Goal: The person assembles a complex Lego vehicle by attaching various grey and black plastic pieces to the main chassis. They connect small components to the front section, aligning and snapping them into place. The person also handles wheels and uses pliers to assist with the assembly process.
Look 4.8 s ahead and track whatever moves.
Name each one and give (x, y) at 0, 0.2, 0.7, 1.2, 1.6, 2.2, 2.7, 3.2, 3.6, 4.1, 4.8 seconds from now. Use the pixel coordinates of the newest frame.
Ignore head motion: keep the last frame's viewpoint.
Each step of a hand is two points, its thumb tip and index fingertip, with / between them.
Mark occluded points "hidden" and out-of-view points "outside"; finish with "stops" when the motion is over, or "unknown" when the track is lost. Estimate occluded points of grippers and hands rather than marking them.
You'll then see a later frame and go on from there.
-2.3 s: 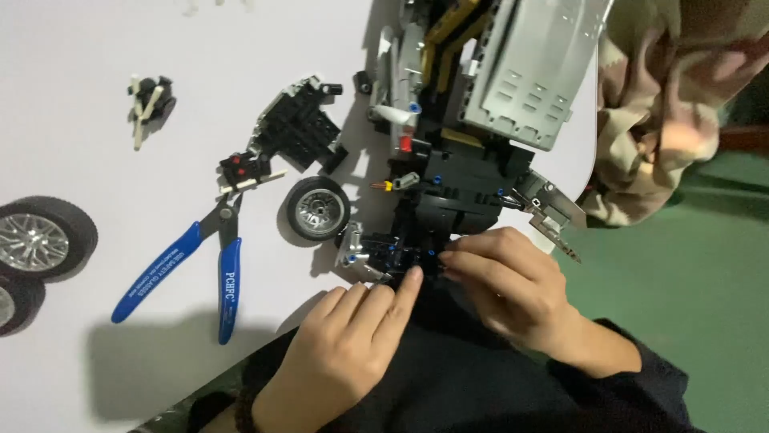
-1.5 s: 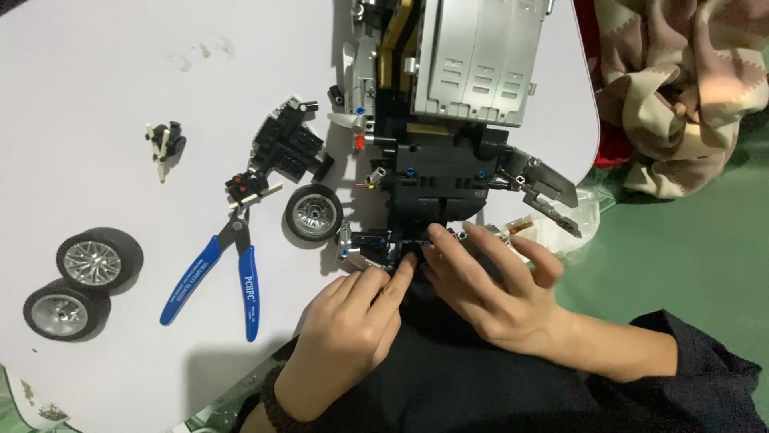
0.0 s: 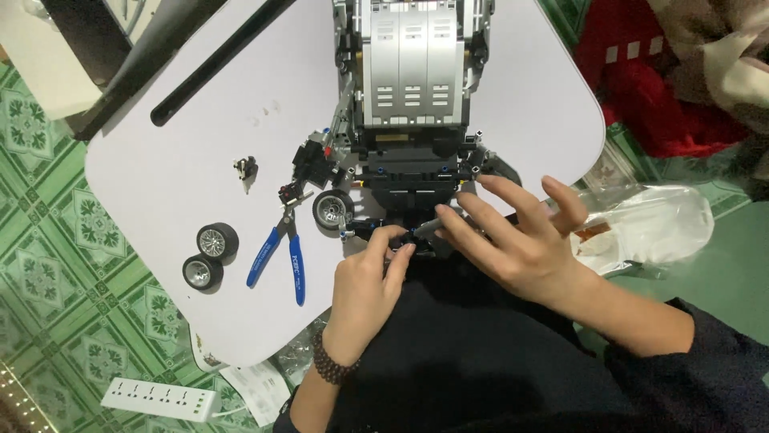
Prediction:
grey panel Lego subassembly with black connector: (435, 235) (435, 232) (439, 231) (443, 232) (456, 249) (458, 264) (446, 229) (449, 235) stops
left hand: (410, 245)/(403, 233) (408, 246)/(404, 234) (413, 252)/(406, 232) (412, 237)/(415, 233) (414, 238)/(416, 233) (413, 245)/(416, 241) (413, 241)/(419, 238) (324, 251)/(353, 229) (352, 257)/(347, 232) (363, 249)/(377, 218) (397, 222)/(399, 215)
right hand: (450, 216)/(443, 215) (448, 214)/(441, 208) (435, 208)/(440, 201) (435, 203)/(439, 201) (455, 238)/(468, 203) (466, 242)/(471, 233) (441, 216)/(444, 206) (559, 186)/(562, 166) (491, 249)/(519, 148) (504, 144)/(475, 129) (554, 273)/(552, 236)

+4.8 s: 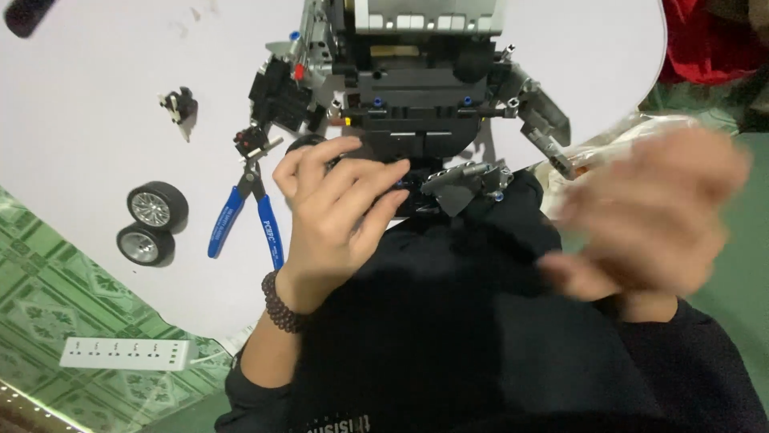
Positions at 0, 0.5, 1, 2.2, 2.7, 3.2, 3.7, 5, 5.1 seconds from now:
silver and black Lego car chassis: (423, 30) (423, 30) (423, 30) (423, 30) (423, 30) (423, 30) (423, 30) outside outside
grey panel Lego subassembly with black connector: (463, 185) (455, 190) (454, 187) hidden hidden hidden (458, 209) hidden hidden
left hand: (401, 184)/(405, 174) (388, 179)/(397, 180) (373, 180)/(392, 172) (371, 201)/(387, 206) (367, 202)/(380, 194) (383, 199)/(387, 210) (378, 187)/(385, 207) (357, 223)/(310, 181) (325, 209)/(275, 166)
right hand: (601, 247)/(603, 200) (419, 233)/(417, 222) (421, 213)/(418, 205) (421, 173)/(440, 191) (429, 192)/(448, 190) (461, 244)/(454, 180) (456, 234)/(465, 194) (418, 161)/(431, 164) (393, 153)/(408, 150)

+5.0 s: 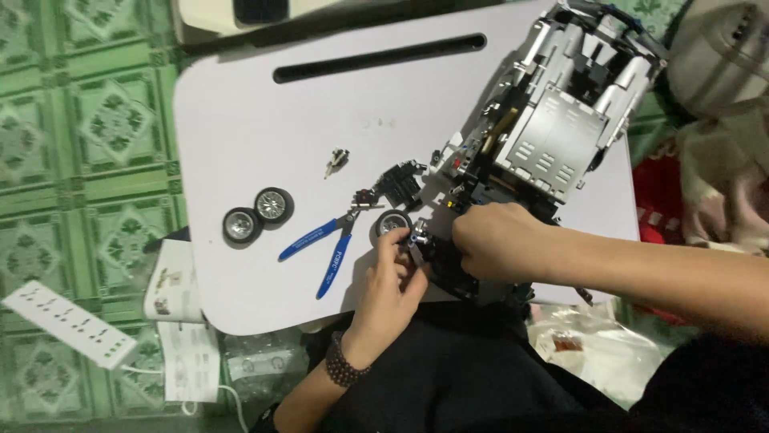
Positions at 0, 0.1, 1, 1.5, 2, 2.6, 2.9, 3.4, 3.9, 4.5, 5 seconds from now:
silver and black Lego car chassis: (535, 147) (547, 139) (528, 120) (519, 112) (525, 117) stops
grey panel Lego subassembly with black connector: hidden hidden (435, 224) (425, 219) (418, 220) (418, 220) (426, 224) (431, 212) (427, 212) (417, 230) (408, 219)
left hand: (424, 270)/(410, 232) (413, 251)/(400, 214) (401, 223)/(388, 211) (404, 212)/(391, 200) (400, 211)/(389, 192) (399, 210)/(393, 201) (406, 220)/(390, 203) (410, 210)/(397, 190) (396, 207)/(386, 184) (382, 224)/(372, 212) (387, 235)/(367, 197)
right hand: (473, 254)/(480, 260) (463, 241)/(470, 245) (434, 177)/(437, 187) (410, 182)/(421, 186) (417, 198)/(429, 205) (409, 184)/(424, 193) (412, 174)/(433, 188) (454, 130)/(455, 143) (435, 155)/(428, 157) (413, 205)/(407, 209) (420, 201)/(417, 203)

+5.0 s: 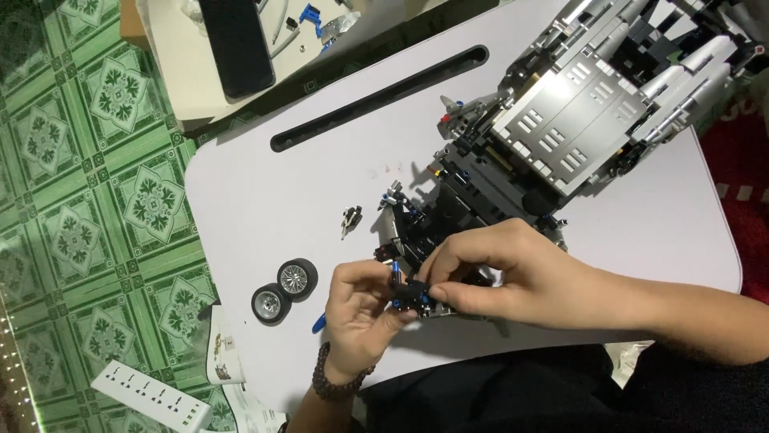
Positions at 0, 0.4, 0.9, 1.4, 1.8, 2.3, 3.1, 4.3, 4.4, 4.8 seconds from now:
grey panel Lego subassembly with black connector: (430, 302) (435, 300) (432, 297) (432, 303) (434, 315) (433, 309) (431, 301) (408, 304) (407, 306) (409, 296)
left hand: (412, 311)/(381, 272) (411, 302)/(394, 255) (407, 287)/(400, 271) (411, 295)/(402, 279) (413, 293)/(411, 281) (416, 290)/(418, 274) (415, 286)/(410, 270) (410, 312)/(396, 294) (409, 312)/(395, 300) (411, 308)/(390, 281)
right hand: (436, 298)/(434, 295) (435, 297)/(404, 269) (429, 283)/(413, 266) (430, 290)/(405, 273) (431, 284)/(415, 278) (432, 296)/(417, 272) (437, 279)/(402, 264) (422, 312)/(406, 284) (423, 311)/(406, 289) (431, 302)/(409, 280)

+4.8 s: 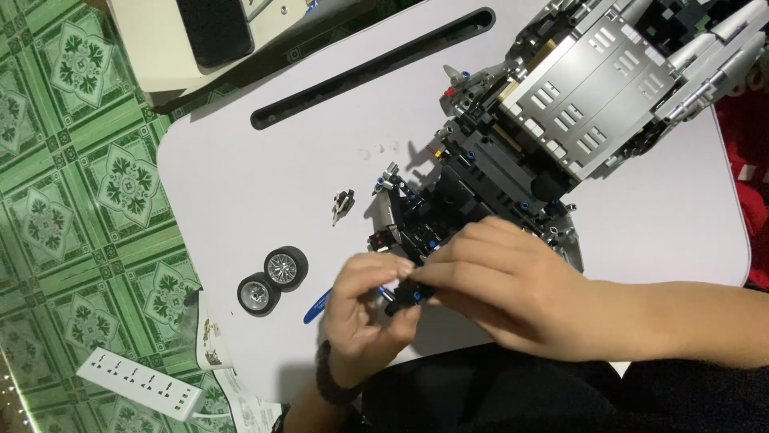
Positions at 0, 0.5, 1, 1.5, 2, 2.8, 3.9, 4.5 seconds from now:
grey panel Lego subassembly with black connector: (415, 295) (413, 304) (437, 297) (441, 303) (454, 245) (436, 254) (446, 254) (416, 230)
left hand: (416, 306)/(393, 278) (411, 317)/(403, 293) (434, 306)/(409, 279) (415, 300)/(410, 265) (430, 261)/(410, 227) (408, 241)/(414, 232) (419, 289)/(415, 254) (392, 249)/(385, 234)
right hand: (442, 303)/(416, 279) (426, 308)/(409, 276) (436, 310)/(426, 281) (503, 277)/(496, 244) (501, 300)/(485, 272) (485, 273)/(455, 267) (503, 246)/(494, 222) (479, 328)/(479, 262)

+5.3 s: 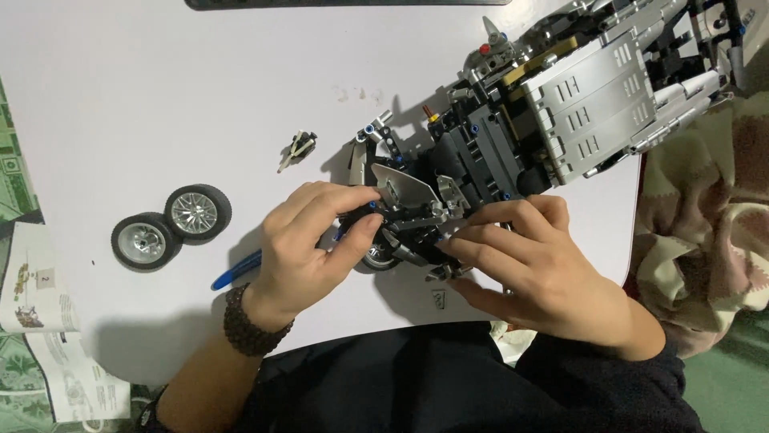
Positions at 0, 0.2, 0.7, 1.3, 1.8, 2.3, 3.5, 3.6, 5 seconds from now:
grey panel Lego subassembly with black connector: (411, 201) (411, 200) (410, 201) (411, 201) (390, 182) (244, 120) (311, 132) (329, 139) (388, 210)
left hand: (376, 215)/(371, 198) (376, 215)/(372, 198) (377, 216)/(373, 199) (376, 214)/(375, 199) (359, 212)/(347, 184) (249, 173)/(220, 157) (298, 174)/(272, 156) (317, 183)/(292, 162) (394, 242)/(376, 179)
right hand: (450, 277)/(445, 246) (445, 278)/(449, 258) (442, 275)/(436, 254) (443, 263)/(429, 261) (434, 271)/(413, 249) (443, 264)/(422, 236) (453, 263)/(431, 235) (451, 282)/(427, 239) (547, 137)/(585, 52)

